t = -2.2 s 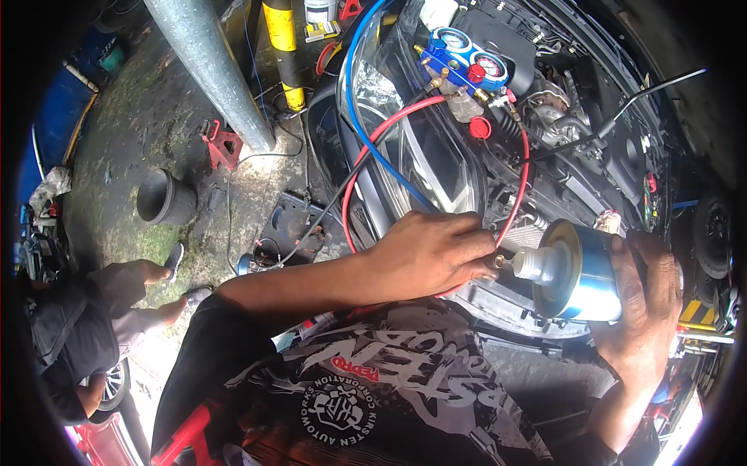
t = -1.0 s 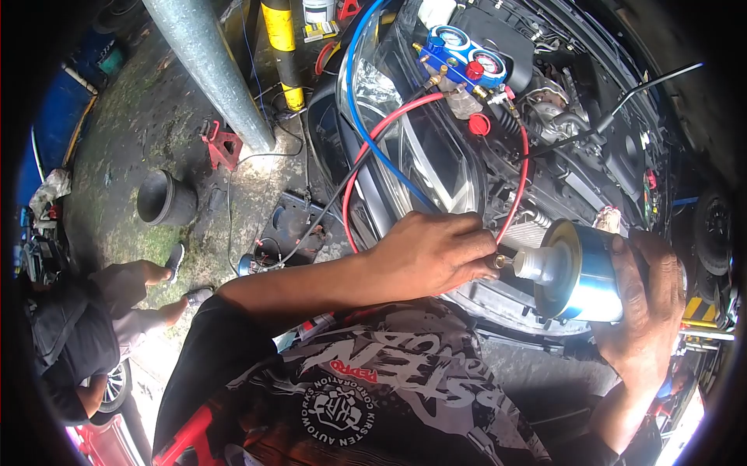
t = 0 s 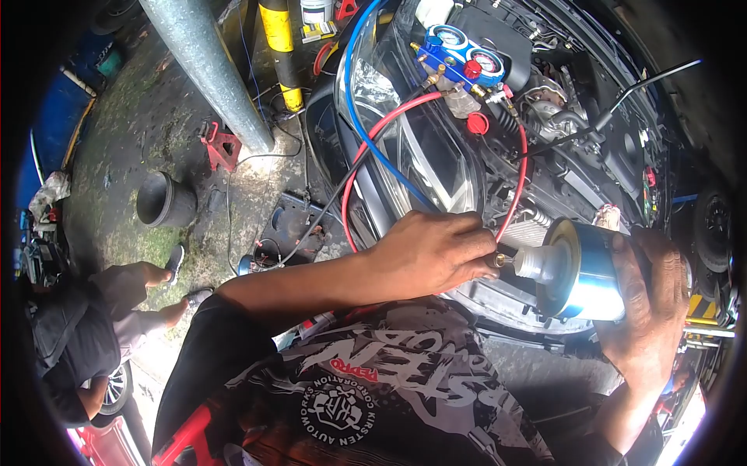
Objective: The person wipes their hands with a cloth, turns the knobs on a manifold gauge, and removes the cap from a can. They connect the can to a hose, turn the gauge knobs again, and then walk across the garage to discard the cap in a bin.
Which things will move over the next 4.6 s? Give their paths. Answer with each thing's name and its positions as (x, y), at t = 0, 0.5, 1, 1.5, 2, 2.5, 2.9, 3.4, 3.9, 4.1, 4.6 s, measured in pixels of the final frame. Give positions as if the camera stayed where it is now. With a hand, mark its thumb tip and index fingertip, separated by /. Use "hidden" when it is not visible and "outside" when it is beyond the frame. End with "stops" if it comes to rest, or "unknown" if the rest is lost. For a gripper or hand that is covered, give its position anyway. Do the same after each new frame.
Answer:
right hand: (616, 312)/(615, 235) (619, 312)/(614, 237) (621, 311)/(614, 235) (623, 306)/(613, 235) (622, 304)/(609, 233) (626, 302)/(611, 232) (631, 301)/(612, 229) (638, 302)/(610, 221) (636, 305)/(608, 218) (636, 305)/(610, 217) (641, 299)/(606, 212)

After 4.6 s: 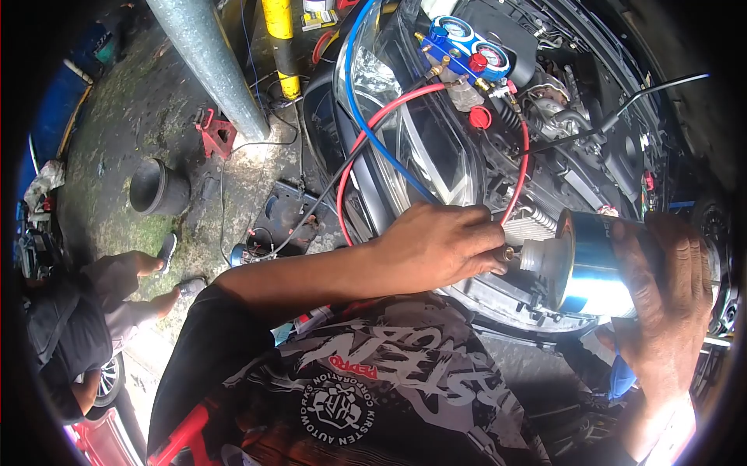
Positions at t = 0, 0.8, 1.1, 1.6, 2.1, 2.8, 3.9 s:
right hand: (641, 306)/(617, 219) (659, 290)/(619, 219) (659, 289)/(618, 219) (655, 287)/(610, 218) (665, 285)/(613, 217) (669, 287)/(616, 216) (659, 278)/(606, 213)

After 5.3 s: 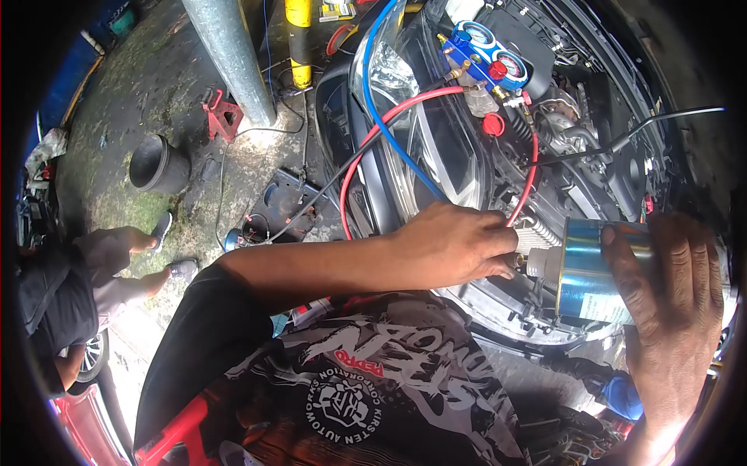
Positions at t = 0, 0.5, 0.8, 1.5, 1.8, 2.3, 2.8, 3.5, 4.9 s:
blue metal can with white spout: (610, 271) (608, 272) (605, 269) (600, 265) (607, 264) (611, 266) (544, 279) (570, 334) (569, 332)
blue hose: (370, 105) (372, 106) (371, 107) (370, 107) (371, 106) (371, 96) outside outside outside
left hand: (504, 277)/(503, 251) (503, 278)/(502, 251) (504, 277)/(503, 250) (501, 280)/(500, 249) (507, 277)/(502, 249) (506, 276)/(502, 245) (441, 90)/(431, 82) (449, 60)/(424, 54) (430, 54)/(416, 40)
right hand: (662, 288)/(618, 226) (641, 250)/(610, 217) (656, 286)/(612, 223) (647, 281)/(601, 218) (639, 233)/(609, 207) (656, 294)/(619, 221) (520, 309)/(571, 268) (548, 349)/(585, 333) (551, 344)/(580, 331)

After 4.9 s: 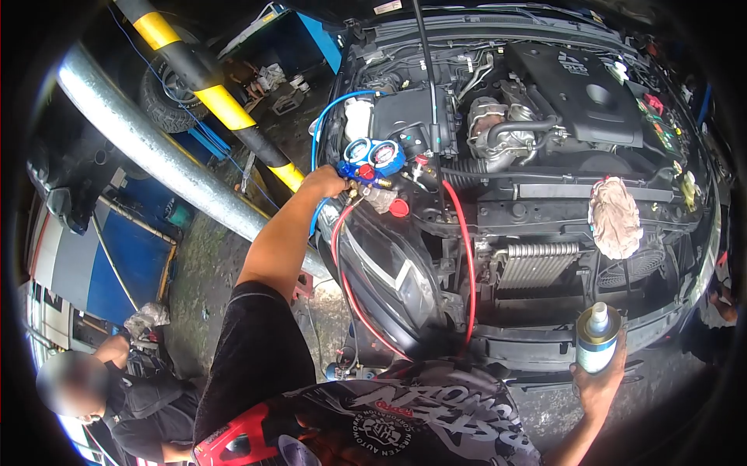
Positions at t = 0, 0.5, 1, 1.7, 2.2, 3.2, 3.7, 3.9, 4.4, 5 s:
blue metal can with white spout: (598, 339) (597, 345) (599, 355) (604, 355) (605, 352) (607, 338) (614, 352) (606, 356) (597, 352) (598, 372)
blue hose: (316, 132) (315, 133) (317, 121) (321, 114) (322, 114) (321, 113) (324, 114) (326, 113) (316, 118) (320, 125)
left hand: (341, 190)/(332, 185) (342, 183)/(332, 183) (335, 182)/(326, 178) (337, 181)/(335, 180) (339, 187)/(337, 194) (340, 188)/(331, 192) (343, 182)/(341, 192) (342, 179)/(340, 191) (322, 200)/(328, 186) (339, 190)/(334, 190)
right hand: (571, 366)/(619, 327) (572, 371)/(619, 334) (577, 385)/(625, 347) (583, 385)/(626, 348) (587, 383)/(627, 344) (591, 368)/(628, 328) (595, 384)/(632, 346) (587, 387)/(627, 351) (579, 382)/(618, 345) (578, 394)/(616, 364)

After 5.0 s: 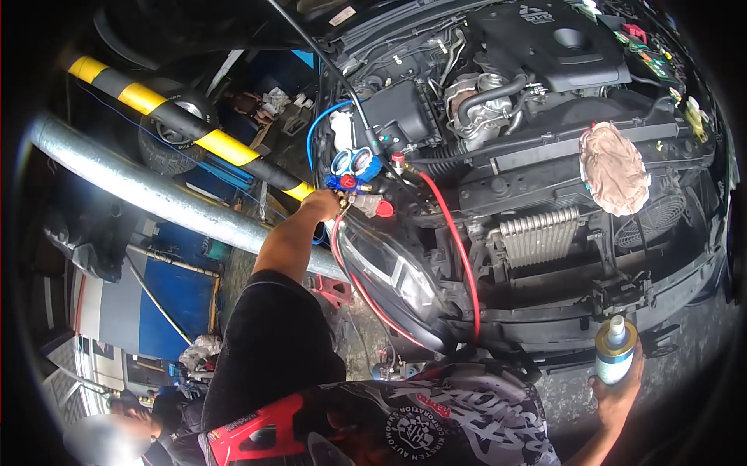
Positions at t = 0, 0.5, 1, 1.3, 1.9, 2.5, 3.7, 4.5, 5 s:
blue metal can with white spout: (615, 351) (594, 353) (541, 357) (528, 368) (516, 363) (515, 379) (635, 430) (623, 432) (561, 421)
red plastic cap: (384, 210) (384, 210) (384, 210) (384, 210) (384, 210) (384, 213) (635, 410) (595, 416) (519, 429)
left hand: (333, 203)/(330, 203) (336, 198)/(331, 211) (334, 174)/(323, 183) (337, 174)/(328, 182) (352, 174)/(347, 167) (380, 221)/(385, 206) (638, 422)/(645, 401) (599, 429)/(599, 404) (521, 447)/(527, 421)
right hand: (590, 379)/(638, 339) (563, 383)/(622, 338) (509, 388)/(573, 344) (499, 396)/(557, 357) (483, 390)/(546, 353) (490, 409)/(547, 377) (615, 457)/(656, 417) (613, 451)/(645, 416) (568, 437)/(572, 401)

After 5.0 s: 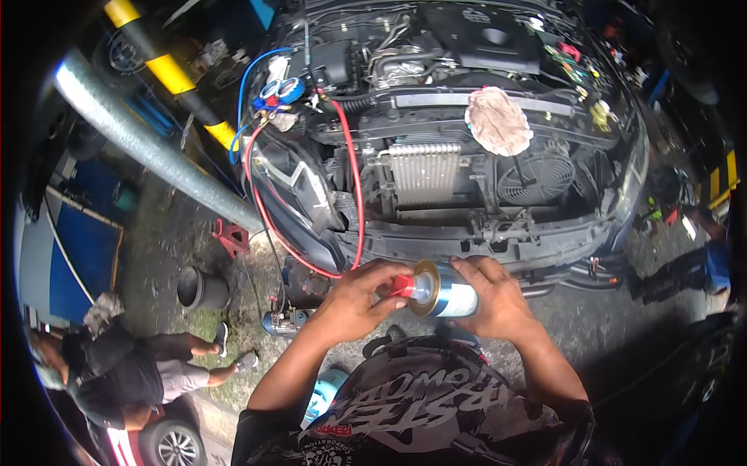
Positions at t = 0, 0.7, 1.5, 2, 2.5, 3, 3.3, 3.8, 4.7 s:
blue metal can with white spout: (446, 291) (452, 285) outside outside outside outside outside (167, 448) (123, 378)
red plastic cap: (402, 287) (419, 312) outside outside outside outside outside (170, 448) (125, 379)
pale pink cloth: (498, 120) (498, 120) (465, 133) (417, 357) hidden hidden hidden hidden hidden
left hand: (407, 306)/(407, 272) (406, 321)/(419, 303) outside outside outside outside outside (165, 448)/(170, 452) (121, 378)/(124, 382)
right hand: (458, 318)/(452, 262) (478, 302)/(433, 250) (452, 104)/(457, 98) (393, 357)/(396, 351) (366, 372)/(368, 366) (245, 413)/(247, 408) (256, 404)/(258, 402) (207, 409)/(210, 408) (157, 365)/(160, 364)

